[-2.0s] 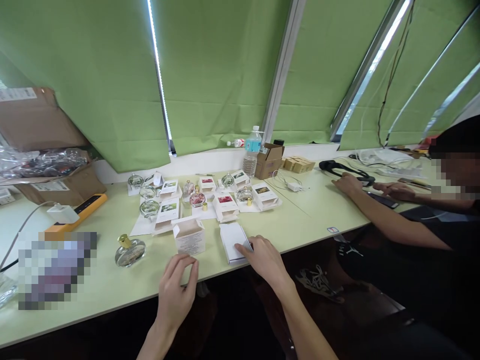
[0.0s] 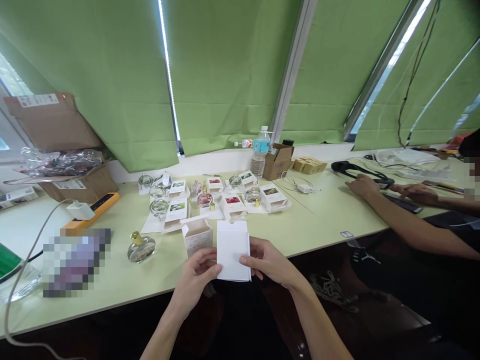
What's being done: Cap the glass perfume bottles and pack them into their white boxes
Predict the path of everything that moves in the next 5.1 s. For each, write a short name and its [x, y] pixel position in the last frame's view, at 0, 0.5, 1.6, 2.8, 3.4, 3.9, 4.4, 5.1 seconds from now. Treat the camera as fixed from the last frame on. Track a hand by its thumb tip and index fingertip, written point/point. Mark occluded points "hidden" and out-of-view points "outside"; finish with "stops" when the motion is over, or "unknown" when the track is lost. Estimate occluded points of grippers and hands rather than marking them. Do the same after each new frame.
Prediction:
white folded cardboard insert: [233, 251] [236, 243] [203, 214] [202, 218] [197, 221] [195, 222] [195, 226] [196, 228]
left hand: [222, 264]/[222, 252] [191, 252]/[188, 244] [191, 240]/[189, 227] [191, 241]/[186, 233] [191, 241]/[184, 231] [190, 240]/[184, 231] [190, 241]/[184, 228] [190, 244]/[179, 220]
right hand: [240, 259]/[232, 247] [241, 246]/[236, 240] [203, 220]/[205, 214] [205, 222]/[210, 221] [200, 214]/[199, 204] [204, 215]/[200, 213] [207, 228]/[200, 229] [207, 237]/[200, 224]

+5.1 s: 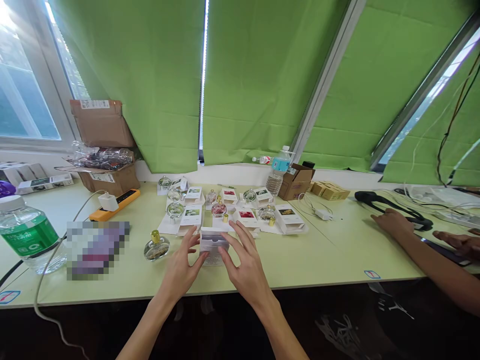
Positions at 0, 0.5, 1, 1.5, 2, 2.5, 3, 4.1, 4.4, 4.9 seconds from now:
round glass perfume bottle with gold cap: [157, 248] [157, 248] [160, 249] [163, 250] [206, 274] [221, 262] [223, 227] [216, 232] [214, 235] [212, 235]
left hand: [206, 252]/[198, 227] [168, 252]/[167, 250] unknown
right hand: [225, 249]/[220, 234] [243, 249]/[239, 241] [241, 254]/[236, 252] [241, 255]/[236, 254] [213, 285]/[212, 264] [227, 269]/[226, 258] [230, 232]/[230, 222] [218, 237]/[216, 225] [216, 234]/[211, 228] [214, 235]/[213, 234]

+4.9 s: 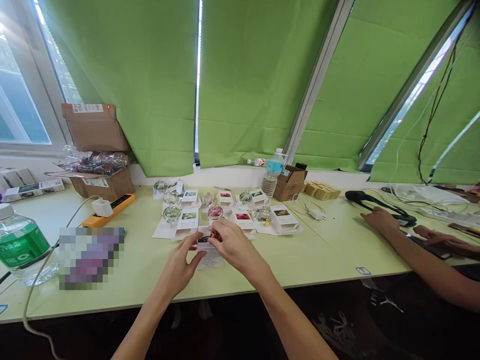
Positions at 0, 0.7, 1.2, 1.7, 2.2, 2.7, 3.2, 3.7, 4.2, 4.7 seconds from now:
right hand: [211, 238]/[210, 238] [207, 241]/[204, 249] [214, 245]/[209, 245] [226, 251]/[222, 240] [227, 252]/[222, 243] [228, 250]/[223, 238] [228, 245]/[228, 231] [224, 243]/[219, 234] [224, 245]/[218, 237] [221, 251]/[217, 238]

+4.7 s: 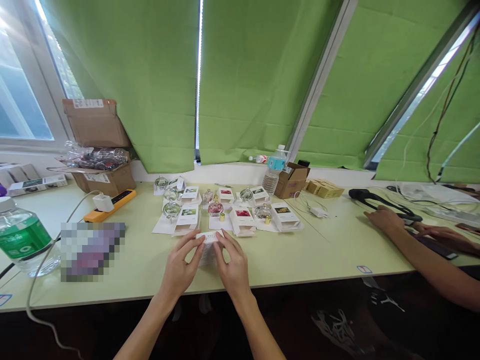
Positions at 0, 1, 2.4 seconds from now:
white perfume box with amber picture: [209, 250] [209, 250] [212, 240]
right hand: [219, 246]/[216, 233] [211, 259]/[213, 243] [218, 247]/[220, 227]

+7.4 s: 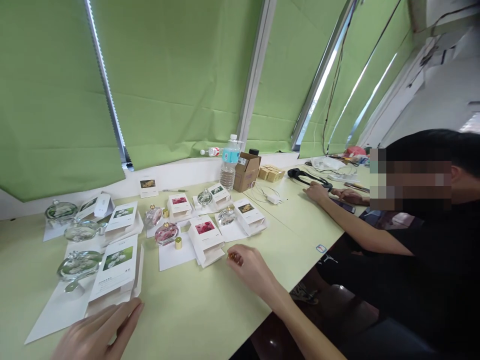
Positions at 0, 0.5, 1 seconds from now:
gold bottle cap: [233, 257] [170, 314] [165, 316]
right hand: [229, 259]/[226, 259] [170, 324]/[159, 300] [231, 225]/[232, 216]

